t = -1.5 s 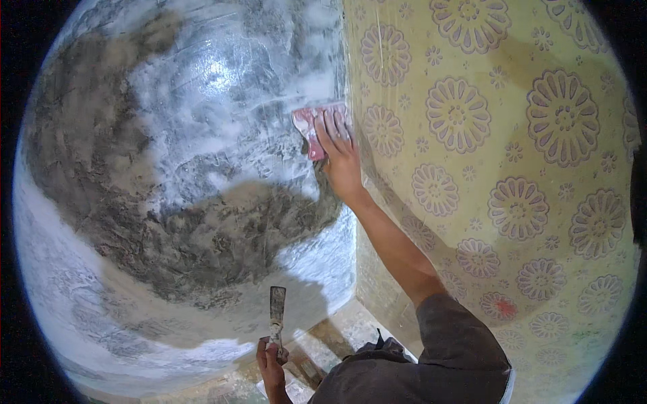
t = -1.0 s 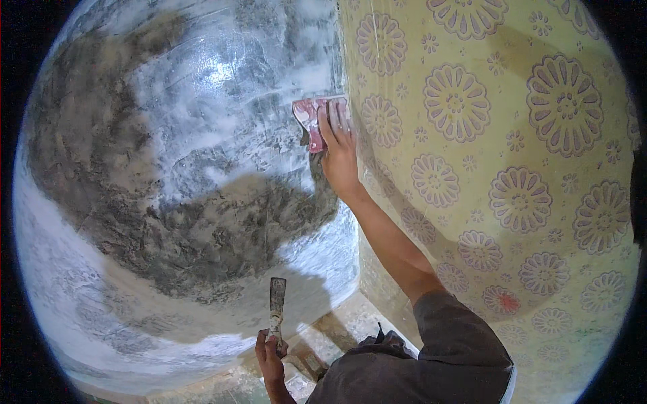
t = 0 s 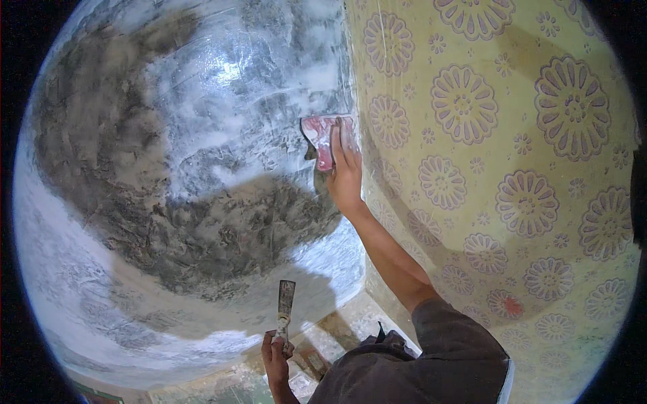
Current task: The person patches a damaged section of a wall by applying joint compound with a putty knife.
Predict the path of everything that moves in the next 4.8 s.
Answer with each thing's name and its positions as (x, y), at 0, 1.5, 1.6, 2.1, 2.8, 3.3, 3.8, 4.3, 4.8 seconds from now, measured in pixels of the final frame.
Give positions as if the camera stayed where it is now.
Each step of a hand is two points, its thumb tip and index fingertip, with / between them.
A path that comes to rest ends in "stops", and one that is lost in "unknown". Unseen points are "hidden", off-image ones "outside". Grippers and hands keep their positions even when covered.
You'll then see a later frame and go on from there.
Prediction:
red plastic scraper: (326, 137) (326, 147) (329, 137) (322, 172) (336, 164) (333, 145) (331, 190) (345, 244) (342, 280)
metal putty knife: (284, 317) (292, 321) (290, 322) (292, 330) (291, 332) (291, 329) (286, 327) (300, 315) (297, 332)
left hand: (277, 338)/(282, 335) (286, 344)/(288, 339) (286, 344)/(287, 340) (287, 351)/(287, 345) (285, 354)/(287, 350) (285, 352)/(284, 344) (282, 350)/(283, 343) (290, 338)/(295, 335) (288, 351)/(292, 349)
right hand: (338, 161)/(336, 125) (341, 169)/(335, 134) (340, 165)/(335, 125) (333, 192)/(322, 160) (346, 185)/(334, 156) (344, 172)/(334, 140) (345, 202)/(342, 189) (357, 256)/(353, 243) (351, 292)/(348, 282)

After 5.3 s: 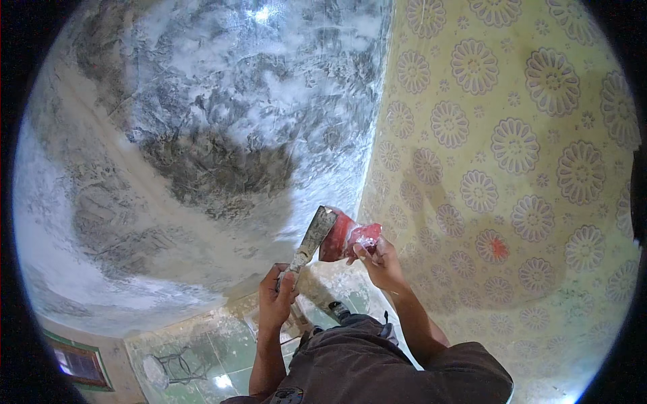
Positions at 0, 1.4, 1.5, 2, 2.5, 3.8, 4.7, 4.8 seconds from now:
red plastic scraper: (346, 236) (354, 223) (360, 206) (370, 132) (370, 147) (323, 145) (356, 122) (369, 107)
metal putty knife: (302, 252) (277, 247) (278, 233) (265, 219) (265, 223) (264, 225) (265, 231) (267, 231)
left hand: (290, 274)/(293, 271) (274, 260)/(267, 252) (271, 255)/(271, 252) (255, 235)/(261, 239) (256, 239)/(261, 242) (252, 237)/(256, 243) (254, 245)/(258, 248) (254, 245)/(258, 249)
right hand: (358, 245)/(357, 238) (371, 223)/(363, 219) (374, 211)/(368, 206) (369, 146)/(369, 139) (364, 152)/(373, 134) (319, 168)/(321, 142) (344, 148)/(358, 120) (354, 133)/(372, 106)

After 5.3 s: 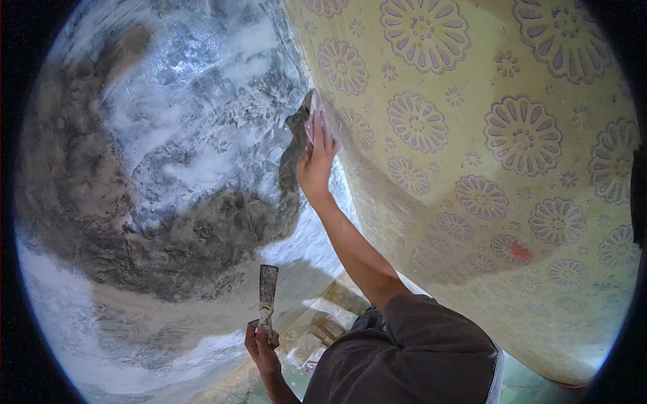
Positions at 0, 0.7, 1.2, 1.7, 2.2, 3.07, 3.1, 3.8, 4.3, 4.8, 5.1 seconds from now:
red plastic scraper: (316, 116) (298, 143) (297, 149) (301, 130) (279, 146) (277, 127) (277, 131) (261, 157) (259, 171) (280, 188) (252, 121)
metal putty knife: (266, 306) (273, 309) (278, 313) (281, 315) (284, 321) (286, 324) (286, 324) (284, 321) stops
left hand: (258, 326)/(267, 325) (267, 329)/(274, 330) (274, 332)/(280, 332) (277, 336)/(286, 334) (281, 343)/(289, 340) (285, 345)/(290, 344) (284, 345)/(291, 344) (282, 343)/(290, 340) (283, 341)/(290, 340) stops
right hand: (311, 156)/(316, 118) (304, 178)/(302, 139) (303, 183)/(302, 144) (303, 168)/(305, 125) (293, 178)/(282, 140) (295, 157)/(274, 129) (296, 161)/(274, 134) (280, 182)/(257, 161) (285, 189)/(257, 174) (299, 200)/(274, 194) (280, 151)/(251, 137)

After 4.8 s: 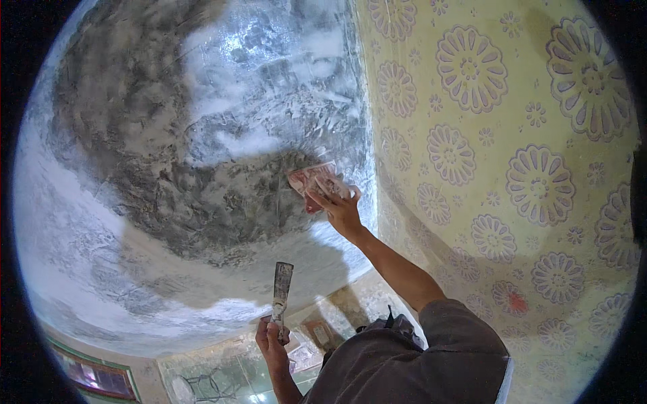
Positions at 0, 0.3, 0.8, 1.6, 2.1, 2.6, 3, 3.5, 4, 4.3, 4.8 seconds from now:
red plastic scraper: (314, 184) (306, 115) (309, 112) (329, 196) (336, 202) (331, 179) (336, 94) (359, 183) (337, 254) (368, 260) (351, 245)
metal putty knife: (280, 302) (278, 300) (273, 299) (272, 298) (275, 301) (271, 312) (272, 308) (271, 298) (280, 274) (280, 297) (282, 314)
left hand: (271, 321)/(277, 322) (269, 319)/(278, 321) (265, 320)/(272, 322) (264, 318)/(272, 319) (265, 319)/(272, 321) (260, 328)/(267, 331) (261, 323)/(267, 327) (261, 314)/(267, 317) (276, 295)/(266, 282) (270, 315)/(272, 311) (269, 326)/(273, 325)
right hand: (329, 200)/(308, 187) (324, 150)/(302, 129) (327, 147)/(303, 125) (341, 210)/(323, 197) (347, 218)/(334, 197) (337, 205)/(334, 177) (336, 138)/(335, 102) (353, 194)/(355, 174) (355, 257)/(348, 250) (371, 271)/(372, 262) (353, 262)/(353, 254)

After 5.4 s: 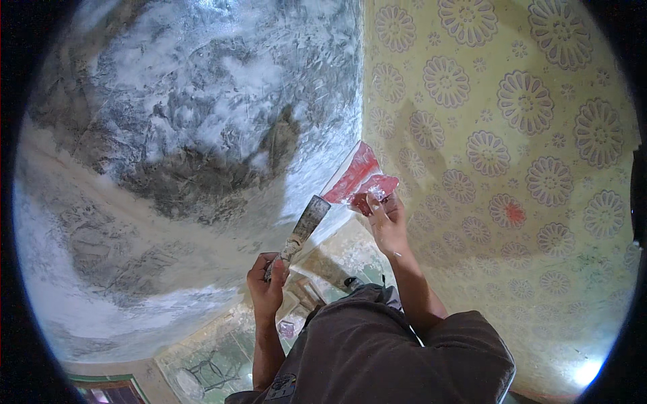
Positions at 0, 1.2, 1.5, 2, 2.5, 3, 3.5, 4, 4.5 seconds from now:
red plastic scraper: (361, 182) (350, 219) (375, 203) (360, 227) (360, 240) (363, 239) (360, 179) (345, 142) (342, 135)
metal putty knife: (294, 242) (303, 238) (309, 257) (313, 248) (310, 243) (300, 245) (277, 249) (265, 254) (264, 251)
left hand: (279, 259)/(281, 260) (288, 255)/(292, 258) (292, 272)/(295, 271) (297, 265)/(300, 265) (305, 267)/(293, 252) (295, 264)/(286, 251) (274, 269)/(270, 263) (261, 270)/(259, 268) (262, 266)/(261, 266)
right hand: (373, 196)/(370, 185) (365, 233)/(363, 222) (384, 220)/(385, 208) (372, 241)/(371, 229) (375, 248)/(373, 231) (383, 239)/(372, 228) (360, 194)/(359, 186) (338, 154)/(349, 135) (332, 153)/(349, 130)

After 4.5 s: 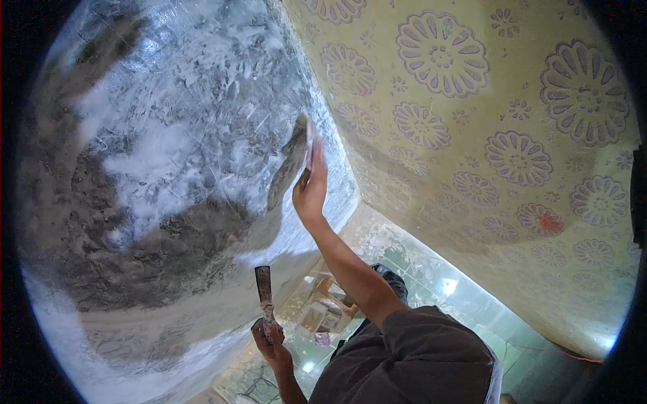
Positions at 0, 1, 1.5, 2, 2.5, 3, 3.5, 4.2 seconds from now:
red plastic scraper: (312, 148) (308, 177) (303, 182) (312, 178) (298, 266) (343, 325) (320, 339) (332, 325)
metal putty knife: (267, 307) (287, 300) (295, 299) (290, 303) (276, 321) (302, 355) (308, 362) (307, 367)
left hand: (269, 326)/(269, 321) (290, 319)/(290, 316) (300, 319)/(299, 314) (295, 324)/(294, 319) (288, 341)/(281, 335) (304, 366)/(296, 361) (310, 374)/(299, 370) (297, 379)/(308, 383)
right hand: (308, 174)/(319, 141) (310, 198)/(305, 170) (314, 206)/(307, 181) (319, 200)/(314, 173) (303, 271)/(294, 262) (357, 321)/(348, 320) (331, 331)/(325, 333) (363, 319)/(341, 328)

